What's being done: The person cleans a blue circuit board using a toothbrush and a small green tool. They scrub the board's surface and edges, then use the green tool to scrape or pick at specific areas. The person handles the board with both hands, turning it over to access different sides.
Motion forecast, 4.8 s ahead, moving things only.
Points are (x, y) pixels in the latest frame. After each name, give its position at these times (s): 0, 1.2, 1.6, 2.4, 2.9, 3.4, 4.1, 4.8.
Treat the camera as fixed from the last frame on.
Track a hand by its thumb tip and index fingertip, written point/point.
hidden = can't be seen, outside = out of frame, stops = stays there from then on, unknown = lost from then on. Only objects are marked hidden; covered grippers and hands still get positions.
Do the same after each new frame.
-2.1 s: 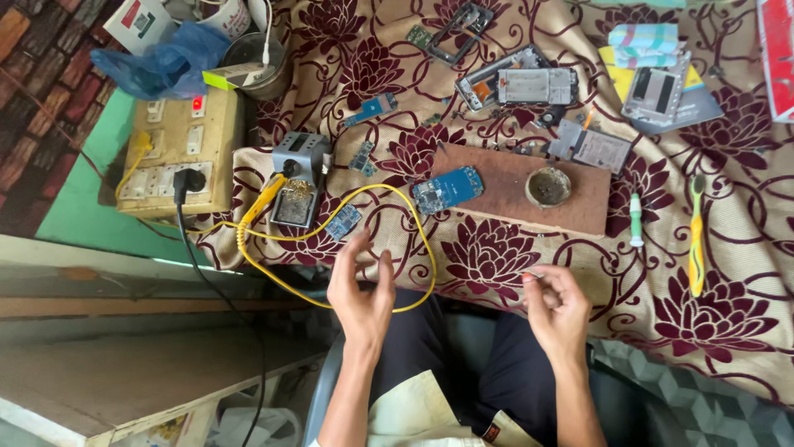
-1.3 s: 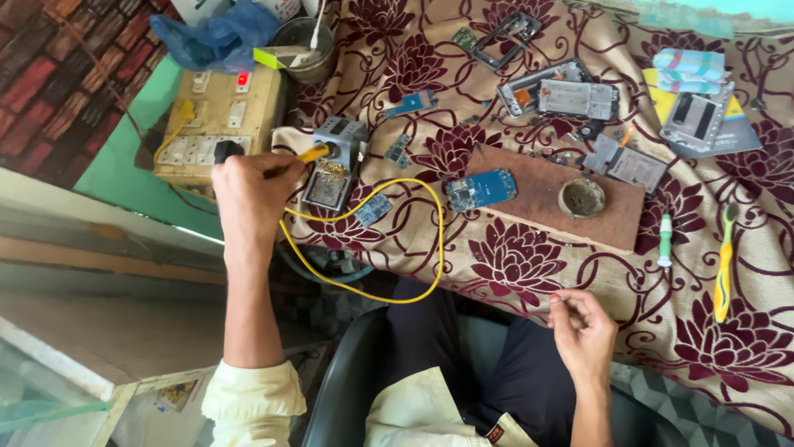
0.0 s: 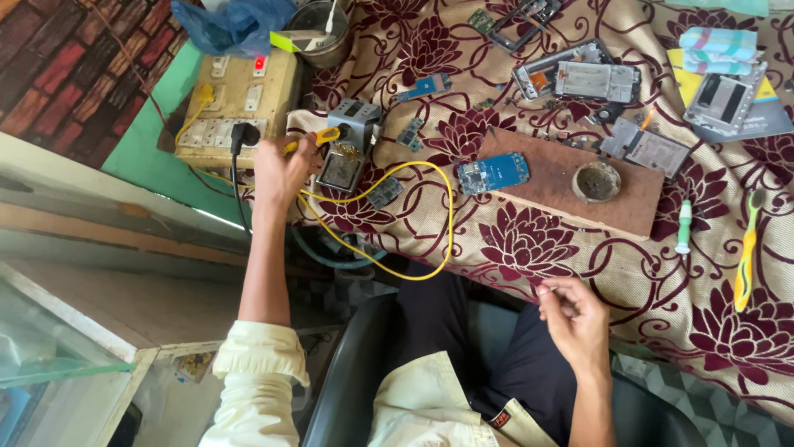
yellow toothbrush: (748, 250) (748, 250) (748, 250) (793, 237) (677, 216) (720, 182) (532, 227) (574, 224)
large blue circuit board: (493, 173) (493, 173) (493, 173) (512, 179) (513, 179) (518, 179) (532, 188) (529, 192)
small round tin: (595, 183) (595, 183) (595, 183) (595, 183) (595, 183) (676, 178) (662, 185) (662, 185)
yellow soldering iron: (311, 140) (334, 136) stops
left hand: (312, 133)/(308, 140) (464, 261)/(459, 243) (471, 248)/(466, 233) (498, 205)/(463, 149) (502, 203)/(482, 164) (506, 207)/(490, 167) (510, 209)/(496, 170) (524, 212)/(507, 163)
right hand: (542, 291)/(543, 282) (624, 371)/(695, 339) (636, 336)/(714, 316) (763, 243)/outside (637, 230)/(686, 215) (652, 198)/(788, 175) (539, 239)/(538, 223) (581, 236)/(578, 214)

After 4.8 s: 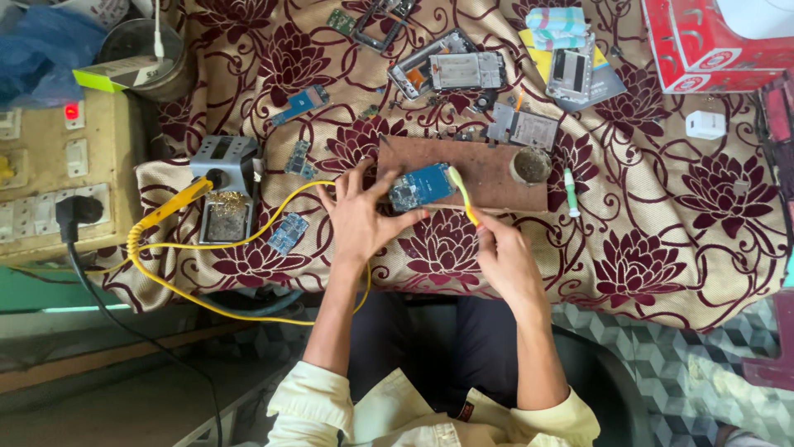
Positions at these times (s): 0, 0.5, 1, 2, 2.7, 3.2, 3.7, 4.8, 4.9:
yellow toothbrush: (473, 215) (453, 213) (465, 209) (463, 199) (459, 202) (436, 207) (429, 213) (464, 199) (468, 207)
right hand: (483, 226)/(474, 204) (466, 234)/(461, 233) (480, 242)/(473, 230) (470, 232)/(464, 226) (463, 230)/(458, 225) (444, 236)/(440, 207) (450, 237)/(445, 205) (478, 235)/(476, 203) (477, 233)/(471, 200)

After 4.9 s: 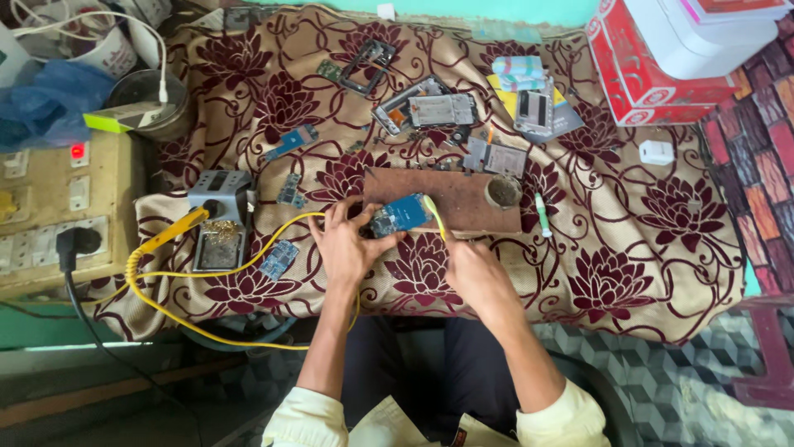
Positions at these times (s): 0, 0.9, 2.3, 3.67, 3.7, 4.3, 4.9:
yellow toothbrush: (443, 235) (439, 233) (424, 252) (411, 225) (414, 229) (419, 234) (421, 230)
right hand: (454, 260)/(447, 230) (448, 270)/(448, 237) (444, 279)/(436, 239) (427, 256)/(418, 219) (429, 261)/(421, 223) (438, 267)/(428, 231) (432, 271)/(429, 226)

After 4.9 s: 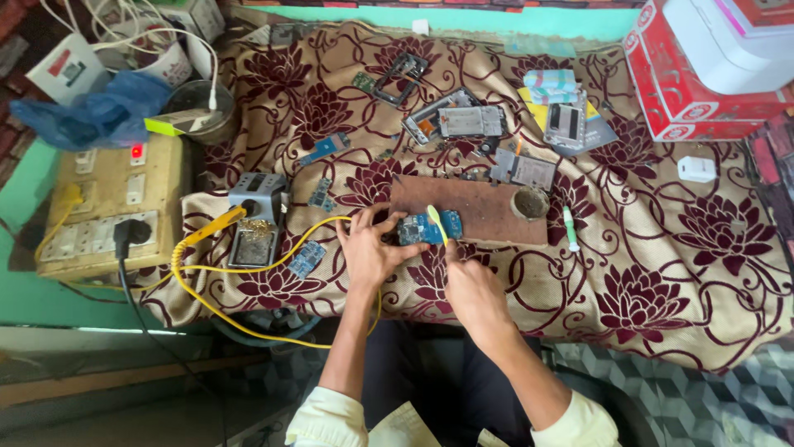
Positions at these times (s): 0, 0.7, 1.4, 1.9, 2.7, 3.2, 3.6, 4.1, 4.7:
yellow toothbrush: (447, 242) (453, 264) (444, 247) (445, 250) (458, 242) (468, 243) (470, 249) (471, 253) (476, 254)
right hand: (454, 283)/(455, 239) (469, 293)/(467, 258) (459, 280)/(454, 245) (455, 284)/(455, 247) (466, 279)/(469, 239) (475, 278)/(477, 244) (477, 284)/(479, 250) (479, 288)/(481, 250) (481, 291)/(485, 272)

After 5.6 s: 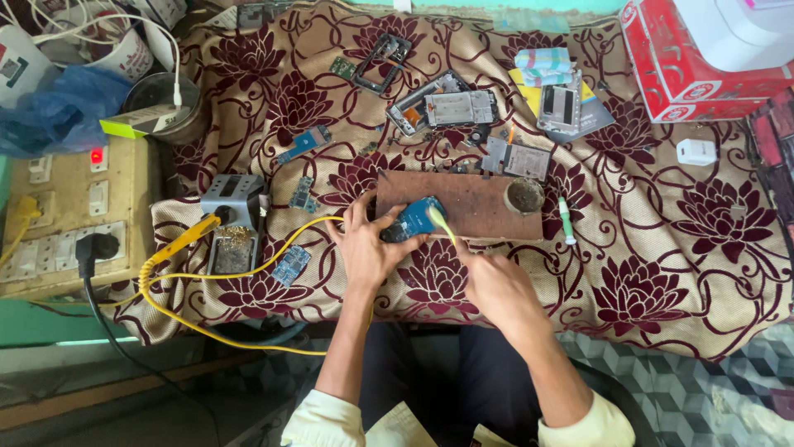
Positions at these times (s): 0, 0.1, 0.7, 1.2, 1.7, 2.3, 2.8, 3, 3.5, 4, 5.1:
yellow toothbrush: (455, 241) (461, 254) (461, 243) (442, 237) (449, 219) (445, 225) (456, 229) (453, 219) (445, 213) (453, 219) (446, 220)
right hand: (479, 280)/(463, 242) (481, 287)/(463, 246) (478, 280)/(467, 242) (458, 275)/(455, 237) (458, 252)/(456, 218) (450, 257)/(450, 222) (476, 264)/(466, 228) (472, 257)/(460, 218) (459, 242)/(448, 204) (474, 257)/(461, 221) (457, 252)/(451, 213)

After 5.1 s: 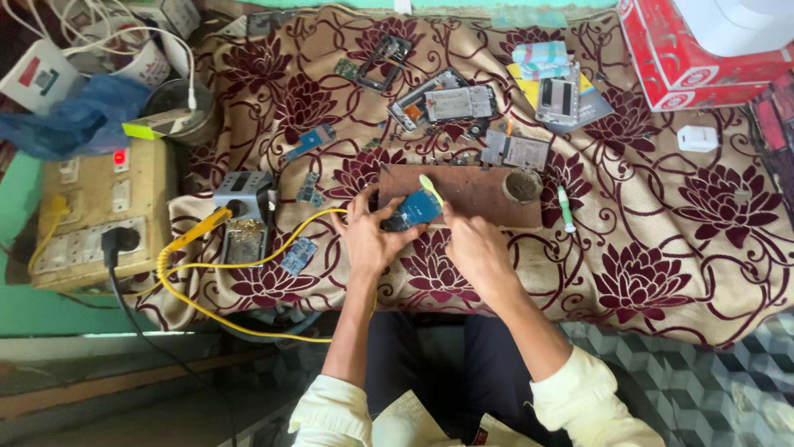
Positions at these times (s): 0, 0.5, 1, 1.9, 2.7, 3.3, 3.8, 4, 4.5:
yellow toothbrush: (447, 210) (446, 216) (434, 222) (459, 229) (455, 221) (447, 208) (438, 212) (431, 222) (428, 223)
right hand: (458, 240)/(452, 203) (459, 246)/(455, 227) (445, 249)/(440, 226) (467, 273)/(457, 243) (457, 264)/(447, 239) (455, 252)/(444, 230) (454, 253)/(439, 231) (456, 261)/(438, 228) (449, 251)/(431, 219)

